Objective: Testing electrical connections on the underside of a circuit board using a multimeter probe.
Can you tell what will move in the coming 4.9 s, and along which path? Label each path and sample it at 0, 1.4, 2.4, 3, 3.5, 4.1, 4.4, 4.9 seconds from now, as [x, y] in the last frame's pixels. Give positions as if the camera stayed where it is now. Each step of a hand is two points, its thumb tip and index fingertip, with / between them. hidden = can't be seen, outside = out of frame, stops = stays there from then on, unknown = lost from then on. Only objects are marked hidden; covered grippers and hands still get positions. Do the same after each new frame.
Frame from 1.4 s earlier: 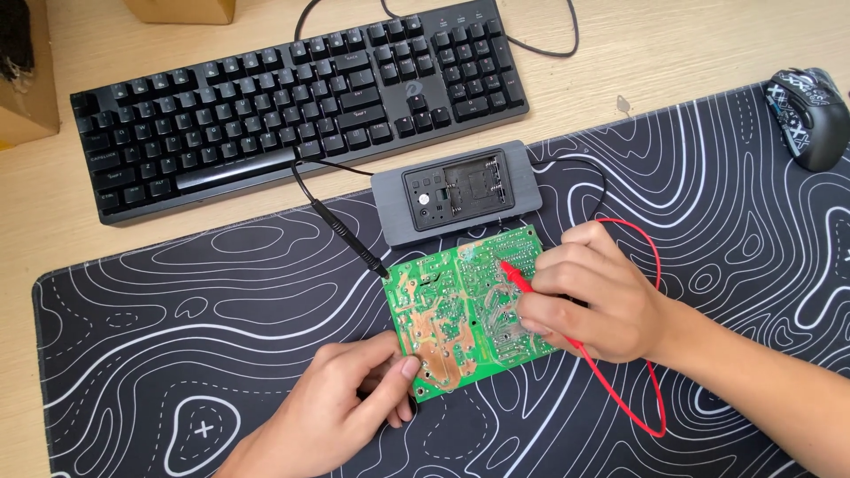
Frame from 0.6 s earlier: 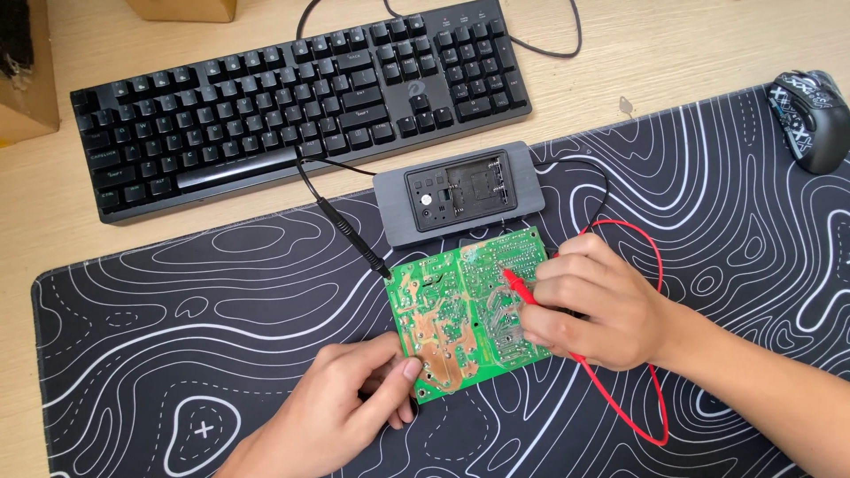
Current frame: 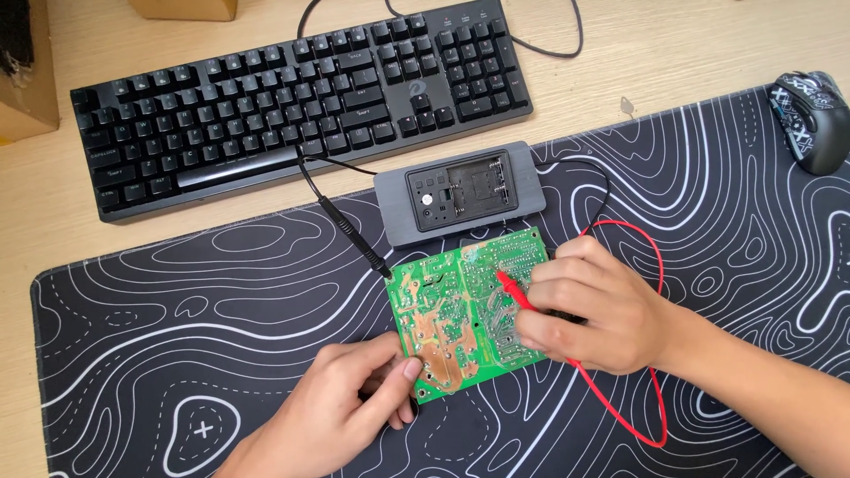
red multimeter probe: [538, 317] [509, 377] [515, 388] [554, 326] [581, 276] [586, 261] [589, 254] [597, 237]
left hand: [415, 365]/[403, 396] [417, 366]/[403, 395] [417, 368]/[409, 394] [418, 369]/[409, 395] [418, 368]/[408, 395] [417, 367]/[407, 395] [418, 367]/[405, 393] [418, 365]/[415, 348]
right hand: [518, 325]/[520, 319] [497, 395]/[498, 388] [519, 410]/[500, 404] [554, 329]/[543, 352] [577, 262]/[572, 296] [583, 242]/[582, 281] [589, 234]/[586, 275] [606, 222]/[583, 249]

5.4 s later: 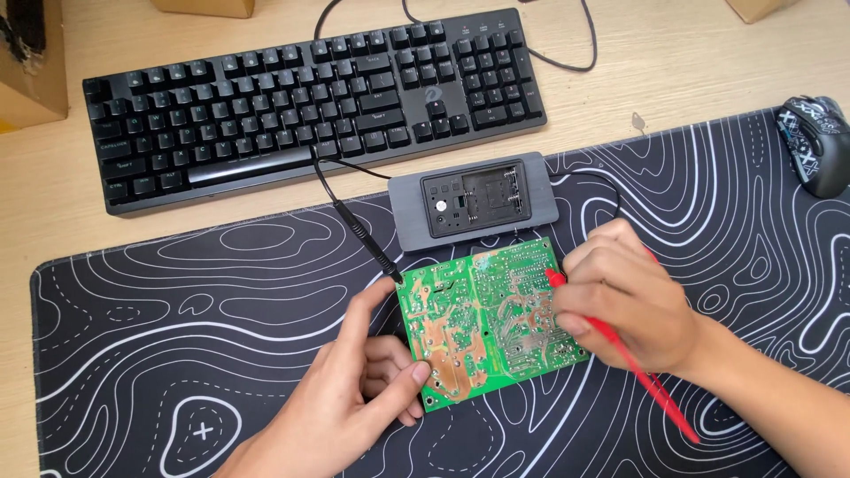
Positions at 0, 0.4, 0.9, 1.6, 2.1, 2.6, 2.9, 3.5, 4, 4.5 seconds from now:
red multimeter probe: [591, 319] [548, 329] [542, 334] [532, 354] [529, 373] [527, 382] [528, 387] [527, 394] [523, 408] [520, 426]
left hand: [426, 372]/[408, 288] [425, 373]/[411, 288] [425, 373]/[424, 290] [427, 374]/[425, 291] [425, 373]/[425, 292] stops
right hand: [568, 317]/[559, 311] [532, 343]/[524, 326] [526, 355]/[520, 335] [519, 379]/[515, 357] [516, 395]/[512, 373] [515, 411]/[512, 384] [516, 417]/[513, 389] [513, 425]/[514, 395] [514, 445]/[511, 413] [516, 461]/[505, 430]

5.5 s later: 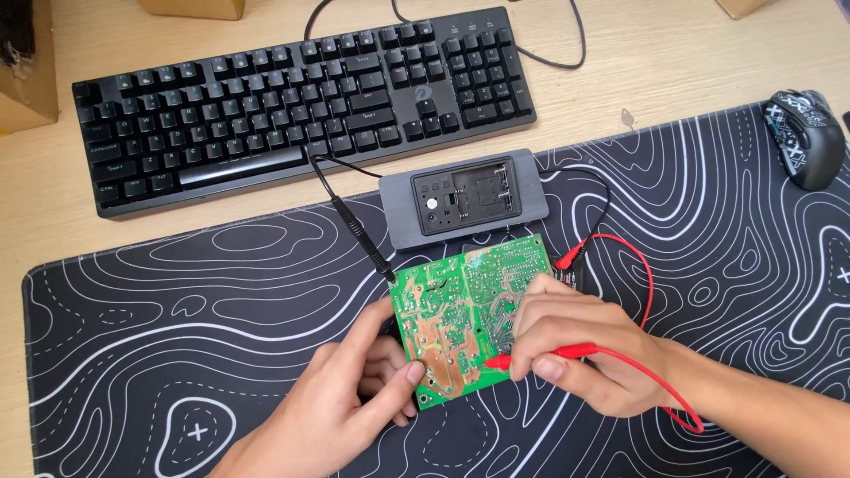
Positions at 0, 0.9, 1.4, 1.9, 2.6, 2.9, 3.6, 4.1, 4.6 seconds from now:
red multimeter probe: [538, 356] [564, 326] [571, 311] [580, 297] [582, 278] [587, 266] [591, 244] stops
left hand: [422, 370]/[421, 305] [421, 371]/[423, 315] [421, 372]/[423, 315] [422, 372]/[418, 326] [421, 370]/[421, 325] [420, 371]/[417, 329] [420, 370]/[424, 321] stops
right hand: [539, 365]/[517, 380] [559, 322]/[551, 353] [567, 305]/[559, 338] [575, 288]/[568, 325] [583, 270]/[567, 304] [587, 254]/[575, 291] [599, 234]/[570, 263] [600, 233]/[568, 258] [597, 244]/[560, 259]

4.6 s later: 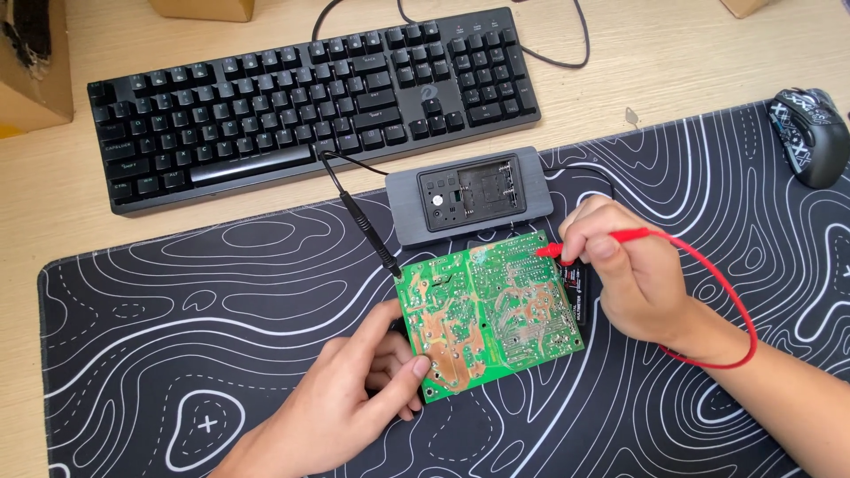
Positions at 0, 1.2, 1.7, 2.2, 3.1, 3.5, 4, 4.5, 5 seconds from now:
red multimeter probe: [590, 243] [531, 334] [523, 344] [522, 351] [514, 383] [523, 394] [535, 377] [554, 355] [567, 337]
right hand: [601, 240]/[564, 256] [512, 369]/[511, 336] [508, 379]/[503, 344] [519, 371]/[501, 350] [508, 398]/[492, 380] [521, 414]/[501, 398] [538, 394]/[509, 391] [552, 362]/[530, 376] [561, 339]/[551, 364]

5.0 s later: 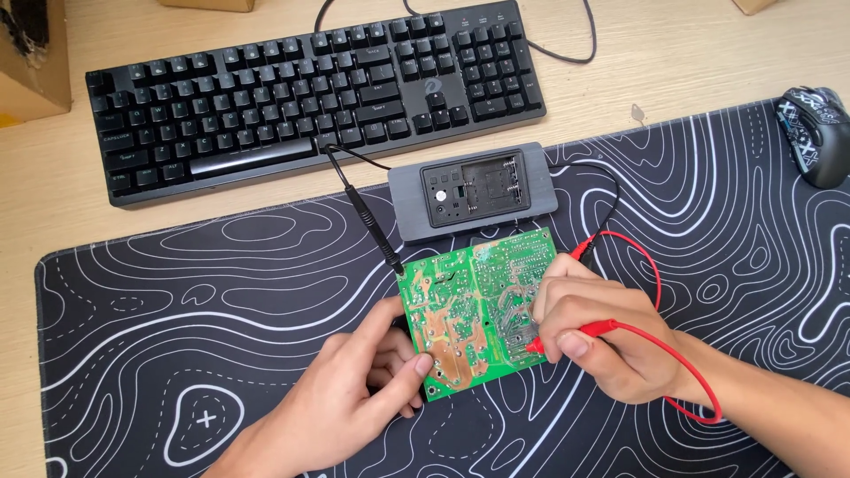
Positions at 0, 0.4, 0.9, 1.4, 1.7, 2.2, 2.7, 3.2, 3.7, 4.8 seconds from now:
red multimeter probe: [571, 336] [585, 301] [593, 268] [597, 244] [600, 239] [602, 230] [536, 311] [529, 317] [528, 321] [498, 354]
right hand: [565, 337]/[554, 362] [581, 290]/[578, 326] [594, 258]/[580, 293] [605, 233]/[579, 264] [609, 228]/[578, 257] [613, 221]/[579, 242] [512, 328]/[523, 304] [509, 336]/[514, 312] [508, 339]/[509, 318] [487, 383]/[480, 355]

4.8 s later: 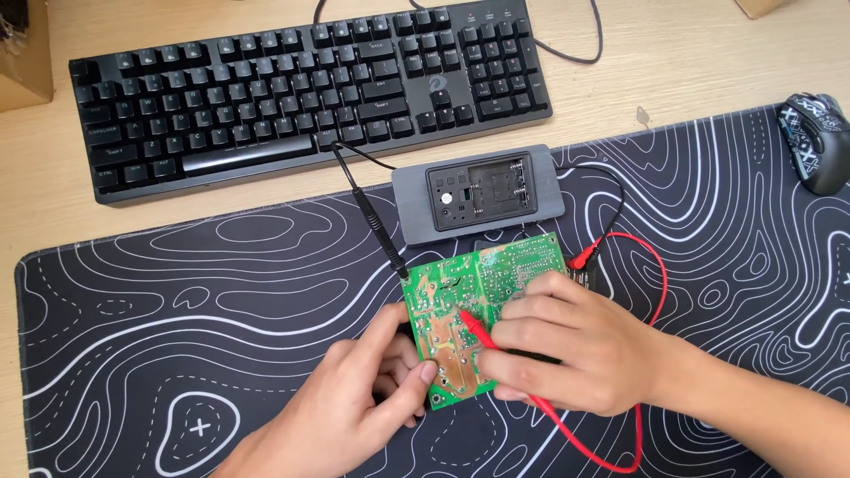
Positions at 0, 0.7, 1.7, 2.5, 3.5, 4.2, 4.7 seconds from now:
red multimeter probe: [505, 360] [544, 380] [590, 326] [606, 274] [605, 235] [610, 240] [630, 222]
green circuit board: [495, 320] [496, 318] [497, 318] [496, 319] [498, 324] [496, 317] [512, 303]
left hand: [432, 371]/[431, 333] [433, 368]/[428, 334] [433, 368]/[423, 338] [434, 368]/[415, 392] [436, 372]/[416, 398] [419, 361]/[415, 386] [410, 271]/[412, 289]
right hand: [495, 390]/[486, 361] [551, 404]/[514, 390] [591, 330]/[569, 351] [617, 262]/[588, 298] [613, 227]/[585, 234] [621, 236]/[588, 236] [641, 213]/[608, 220]

